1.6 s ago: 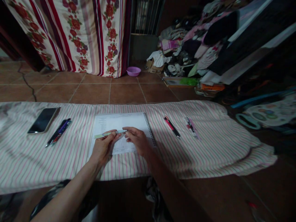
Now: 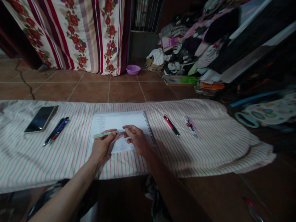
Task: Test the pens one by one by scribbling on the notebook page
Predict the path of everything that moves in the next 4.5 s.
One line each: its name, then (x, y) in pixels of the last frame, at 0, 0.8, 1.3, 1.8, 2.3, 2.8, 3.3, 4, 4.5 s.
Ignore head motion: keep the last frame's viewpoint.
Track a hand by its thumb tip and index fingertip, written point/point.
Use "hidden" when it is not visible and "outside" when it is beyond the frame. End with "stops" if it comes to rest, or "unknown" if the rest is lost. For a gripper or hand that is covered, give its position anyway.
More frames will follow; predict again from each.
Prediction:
small pen tip cone: hidden hidden (128, 130) (128, 129) (130, 127) (140, 127) hidden hidden hidden
left hand: (117, 132)/(115, 130) (117, 132)/(115, 130) (113, 130)/(112, 130) (113, 131)/(113, 129) (111, 131)/(112, 129) (111, 132)/(112, 130) (112, 132)/(113, 130) stops
right hand: (125, 129)/(124, 130) (125, 129)/(125, 132) (128, 128)/(129, 130) (128, 127)/(128, 129) (131, 128)/(130, 126) (141, 128)/(140, 125) (142, 127)/(139, 127) (128, 132)/(126, 129) (128, 131)/(126, 131)

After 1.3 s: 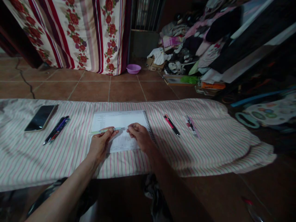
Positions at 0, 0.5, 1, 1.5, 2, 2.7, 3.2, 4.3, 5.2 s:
small pen tip cone: (128, 129) (128, 129) (130, 127) (140, 127) hidden hidden hidden hidden hidden
left hand: (113, 129)/(113, 129) (113, 131)/(114, 129) (111, 130)/(112, 128) (111, 131)/(112, 129) (112, 132)/(113, 130) (114, 132)/(115, 130) (115, 132)/(115, 130) (110, 131)/(110, 129) (107, 130)/(107, 130)
right hand: (128, 127)/(129, 129) (128, 127)/(128, 128) (131, 127)/(130, 125) (141, 127)/(140, 124) (142, 127)/(139, 126) (128, 131)/(126, 128) (128, 130)/(126, 131) (132, 127)/(130, 128) (133, 127)/(130, 128)

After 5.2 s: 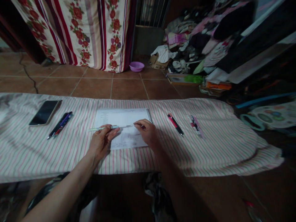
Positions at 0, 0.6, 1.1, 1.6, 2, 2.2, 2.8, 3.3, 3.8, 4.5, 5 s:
light green pen: (104, 128) (100, 129) (100, 129) (104, 129) (106, 130) (107, 130) (101, 130) (100, 130) (104, 130) (112, 129) (124, 121)
thin pen ink refill: (125, 126) (121, 127) (121, 127) (123, 128) (124, 129) (124, 129) (131, 125) (125, 124) (123, 125) (119, 130) (115, 136)
left hand: (111, 127)/(110, 127) (107, 128)/(107, 127) (108, 128)/(108, 127) (111, 129)/(111, 127) (113, 130)/(113, 128) (114, 129)/(113, 129) (107, 129)/(107, 127) (107, 129)/(107, 128) (109, 131)/(110, 130) (113, 130)/(116, 135) (113, 133)/(112, 133)
right hand: (136, 125)/(134, 126) (136, 126)/(134, 126) (135, 127)/(135, 125) (131, 126)/(129, 125) (126, 130)/(125, 126) (126, 131)/(124, 129) (137, 124)/(135, 124) (129, 127)/(127, 127) (125, 131)/(126, 130) (123, 129)/(122, 128) (134, 123)/(132, 121)

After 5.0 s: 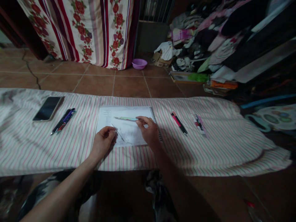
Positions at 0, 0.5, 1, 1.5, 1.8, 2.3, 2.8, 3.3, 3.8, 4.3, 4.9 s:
light green pen: (127, 119) (122, 124) (117, 130) (115, 130) (116, 129) (116, 129) (114, 128) (114, 127) (106, 123) (119, 128) (112, 127)
thin pen ink refill: (118, 133) (115, 138) hidden hidden hidden hidden (109, 150) (113, 141) (117, 132) (132, 126) (142, 121)
left hand: (116, 131)/(115, 131) (118, 137)/(120, 130) (116, 132)/(118, 130) (114, 131)/(116, 129) (114, 131)/(116, 129) (114, 131)/(116, 130) (113, 130)/(114, 128) (112, 130)/(114, 128) (107, 125)/(108, 123) (117, 130)/(120, 128) (112, 128)/(113, 126)
right hand: (138, 121)/(136, 119) (134, 125)/(132, 123) (128, 131)/(128, 128) (129, 142)/(130, 142) (140, 123)/(141, 124) (145, 119)/(143, 121) (121, 137)/(125, 135) (107, 153)/(111, 150) (126, 137)/(125, 139) (139, 123)/(139, 124) (151, 115)/(151, 114)

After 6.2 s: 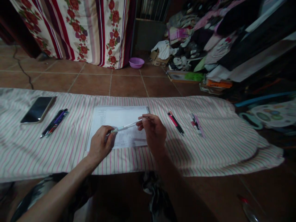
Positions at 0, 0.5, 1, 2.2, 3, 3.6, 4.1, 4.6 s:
light green pen: (110, 132) (111, 133) (113, 132) (111, 128) (116, 130) stops
thin pen ink refill: (130, 125) (125, 127) (123, 128) (120, 124) (126, 125) (127, 126) hidden hidden
small pen tip cone: hidden hidden hidden (137, 123) (137, 121) (134, 120) (130, 123) (126, 125)
left hand: (113, 133)/(114, 131) (115, 133)/(116, 131) (116, 134)/(118, 129) (111, 131)/(115, 126) (116, 133)/(120, 128) (118, 131)/(121, 127) stops
right hand: (144, 119)/(143, 117) (131, 124)/(129, 122) (127, 128)/(124, 122) (138, 124)/(137, 124) (137, 119)/(138, 120) (138, 119)/(136, 117) (134, 121)/(132, 121) (131, 123)/(128, 122)

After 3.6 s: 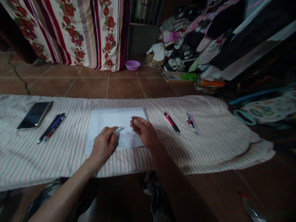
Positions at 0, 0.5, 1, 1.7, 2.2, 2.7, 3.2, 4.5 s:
small pen tip cone: (131, 121) (127, 124) (124, 126) (122, 127) stops
right hand: (135, 120)/(133, 119) (131, 122)/(129, 122) (127, 124)/(125, 124) (124, 126)/(123, 125) (124, 126)/(123, 125) (122, 129)/(121, 127) (122, 129)/(121, 127) (124, 127)/(122, 126)

